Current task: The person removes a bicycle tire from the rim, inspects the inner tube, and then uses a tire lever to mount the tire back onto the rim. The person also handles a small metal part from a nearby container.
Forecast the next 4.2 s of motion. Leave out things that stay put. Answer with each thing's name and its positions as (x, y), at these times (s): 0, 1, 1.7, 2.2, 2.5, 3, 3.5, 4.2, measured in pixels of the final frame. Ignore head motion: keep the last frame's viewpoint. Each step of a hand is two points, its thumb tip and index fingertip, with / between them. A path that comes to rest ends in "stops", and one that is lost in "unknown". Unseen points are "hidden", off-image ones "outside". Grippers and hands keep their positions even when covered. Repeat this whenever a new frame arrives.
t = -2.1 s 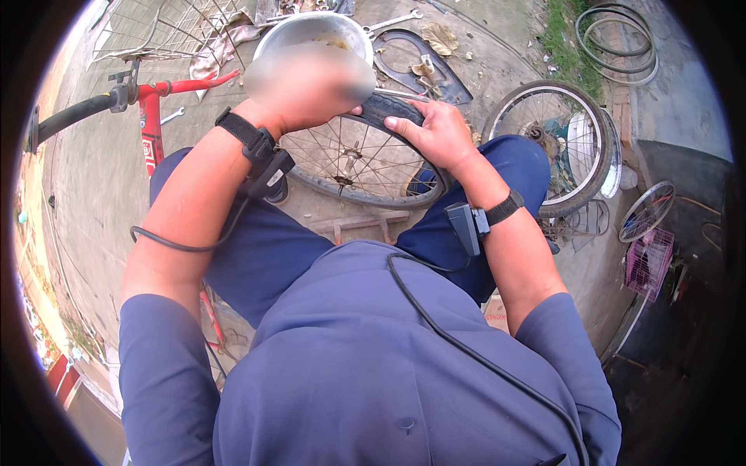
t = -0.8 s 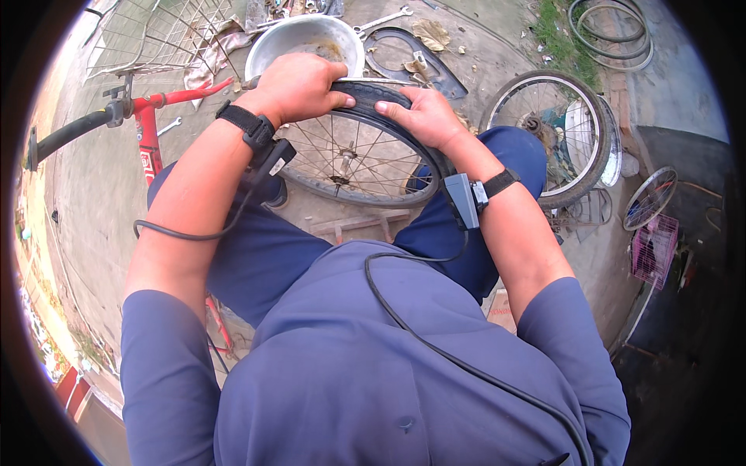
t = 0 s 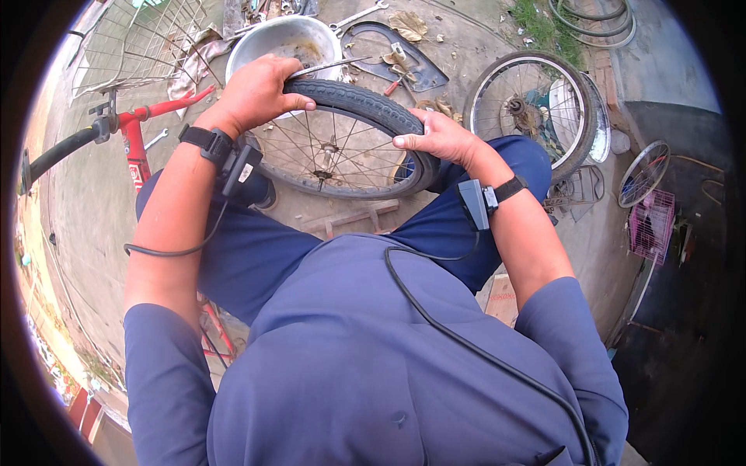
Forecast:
small spoked bicycle wheel with tire: (340, 140) (327, 142) (420, 73) (464, 55) (477, 49) (500, 32) outside outside
dark-handled screwdriver: (319, 68) (218, 44) (279, 88) (341, 156) (347, 167) (352, 176) stops
left hand: (311, 104)/(289, 81) (237, 41)/(245, 52) (288, 118)/(284, 114) (332, 183)/(329, 174) (340, 181)/(330, 172) (342, 46)/(343, 60) outside outside
right hand: (393, 145)/(390, 126) (366, 136)/(371, 129) (498, 81)/(494, 87) (535, 86)/(525, 86) (545, 86)/(533, 89) (615, 128)/(590, 111) (591, 117)/(569, 103) (572, 52)/(572, 57)

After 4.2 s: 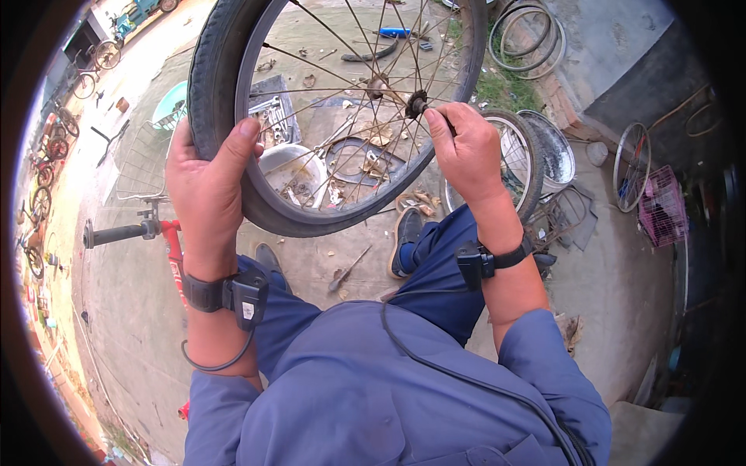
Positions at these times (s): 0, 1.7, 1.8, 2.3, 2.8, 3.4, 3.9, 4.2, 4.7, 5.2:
small spoked bicycle wheel with tire: (353, 89) (340, 103) (339, 104) (340, 107) (340, 111) (334, 178) (346, 181) (370, 191) (392, 190) (427, 130)
left hand: (248, 121)/(236, 110) (264, 134)/(248, 123) (264, 134)/(246, 123) (267, 139)/(248, 127) (275, 145)/(252, 131) (324, 198)/(303, 186) (347, 228)/(324, 204) (374, 256)/(360, 213) (356, 248)/(348, 236) (355, 252)/(350, 244)
right hand: (427, 115)/(434, 117) (405, 124)/(413, 121) (402, 126)/(412, 120) (399, 128)/(408, 118) (398, 132)/(409, 121) (417, 170)/(423, 157) (346, 213)/(350, 207) (361, 198)/(367, 192) (405, 140)/(411, 145) (447, 90)/(451, 93)

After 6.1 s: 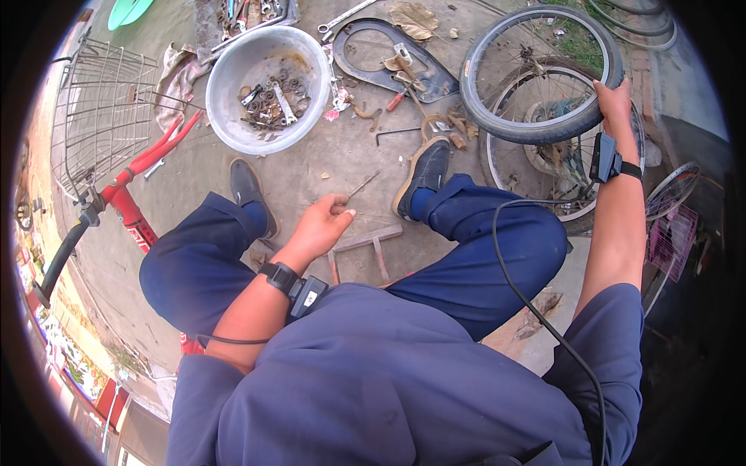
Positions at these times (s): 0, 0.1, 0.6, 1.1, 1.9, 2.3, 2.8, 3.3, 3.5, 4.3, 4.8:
white basin of small metal parts: (268, 90) (268, 90) (268, 90) (268, 90) (268, 90) (272, 92) (271, 98) (292, 79) (309, 61) (409, 3) (423, 0)
left hand: (351, 213)/(344, 200) (352, 213)/(344, 200) (350, 213)/(343, 200) (293, 177)/(295, 158) (176, 163)/(174, 145) (191, 152)/(188, 134) (196, 131)/(193, 113) (196, 129)/(192, 109) (200, 128)/(194, 109) (205, 128)/(202, 109) (209, 132)/(205, 113)
right hand: (593, 77)/(619, 75) (594, 82)/(623, 84) (593, 80)/(621, 89) (593, 65)/(617, 72) (324, 106)/(337, 103) (322, 123)/(324, 119) (333, 128)/(333, 123) (356, 122)/(356, 116) (370, 110)/(370, 104) (431, 57)/(432, 57) (439, 43)/(435, 46)

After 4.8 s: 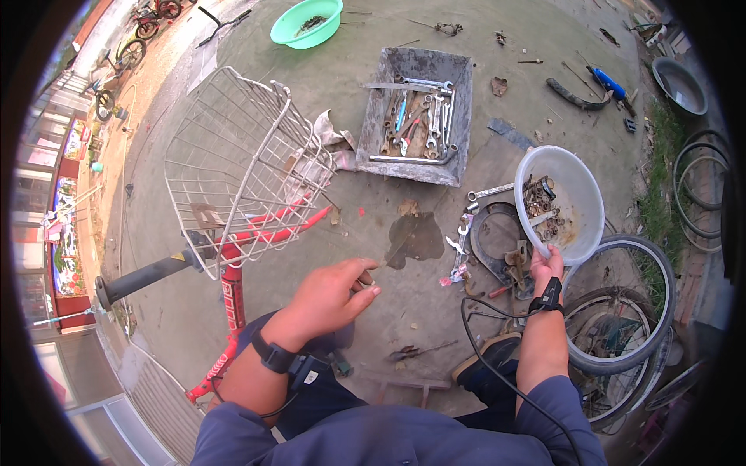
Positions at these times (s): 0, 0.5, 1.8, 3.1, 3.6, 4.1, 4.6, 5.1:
white basin of small metal parts: (558, 206) (556, 208) (554, 229) stops
left hand: (376, 293)/(375, 268) (378, 293)/(376, 268) (394, 330)/(394, 305) (374, 338)/(378, 314) stops
right hand: (550, 242)/(546, 243) (547, 241)/(542, 241) (559, 255)/(558, 245) (555, 317)/(554, 298) (554, 320)/(554, 300) unknown

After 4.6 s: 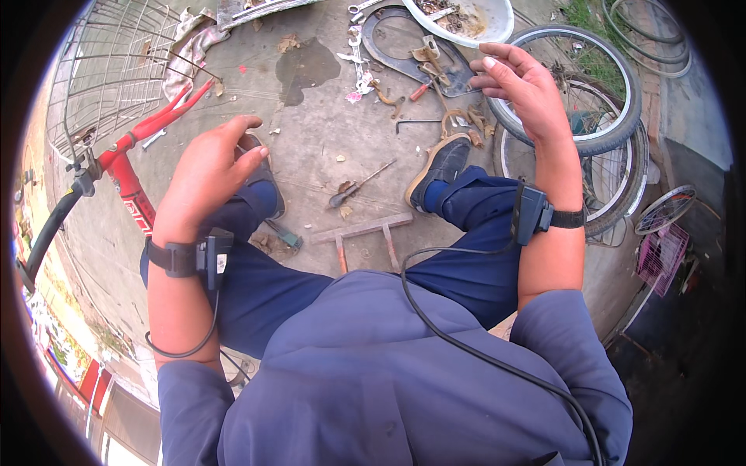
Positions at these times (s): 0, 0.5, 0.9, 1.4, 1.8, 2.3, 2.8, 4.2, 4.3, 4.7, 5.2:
rusty curved brake arm: (389, 101) (389, 101) (389, 101) (389, 101) (389, 101) (389, 101) (389, 101) hidden hidden hidden (286, 118)

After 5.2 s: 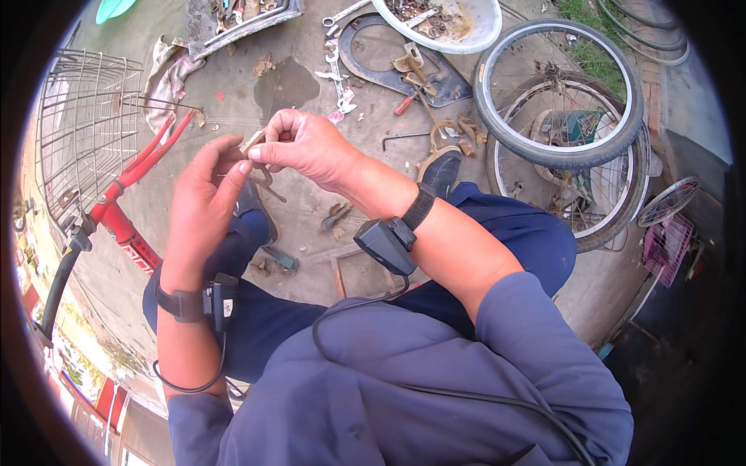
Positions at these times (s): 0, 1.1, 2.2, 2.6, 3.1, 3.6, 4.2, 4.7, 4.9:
rusty curved brake arm: (259, 163) (323, 178) (319, 178) (324, 156) (303, 151) (312, 152) (305, 145) (282, 141) (288, 151)
left hand: (245, 166)/(239, 140) (317, 215)/(307, 165) (311, 213)/(301, 163) (304, 199)/(300, 166) (283, 178)/(296, 162) (294, 184)/(307, 167) (284, 169)/(289, 166) (264, 162)/(266, 162) (261, 162)/(265, 165)
right hand: (253, 148)/(264, 145) (333, 192)/(315, 154) (332, 187)/(311, 151) (383, 121)/(344, 96) (337, 156)/(316, 125) (314, 169)/(312, 168) (314, 176)/(319, 183) (324, 232)/(316, 207) (336, 232)/(331, 204)

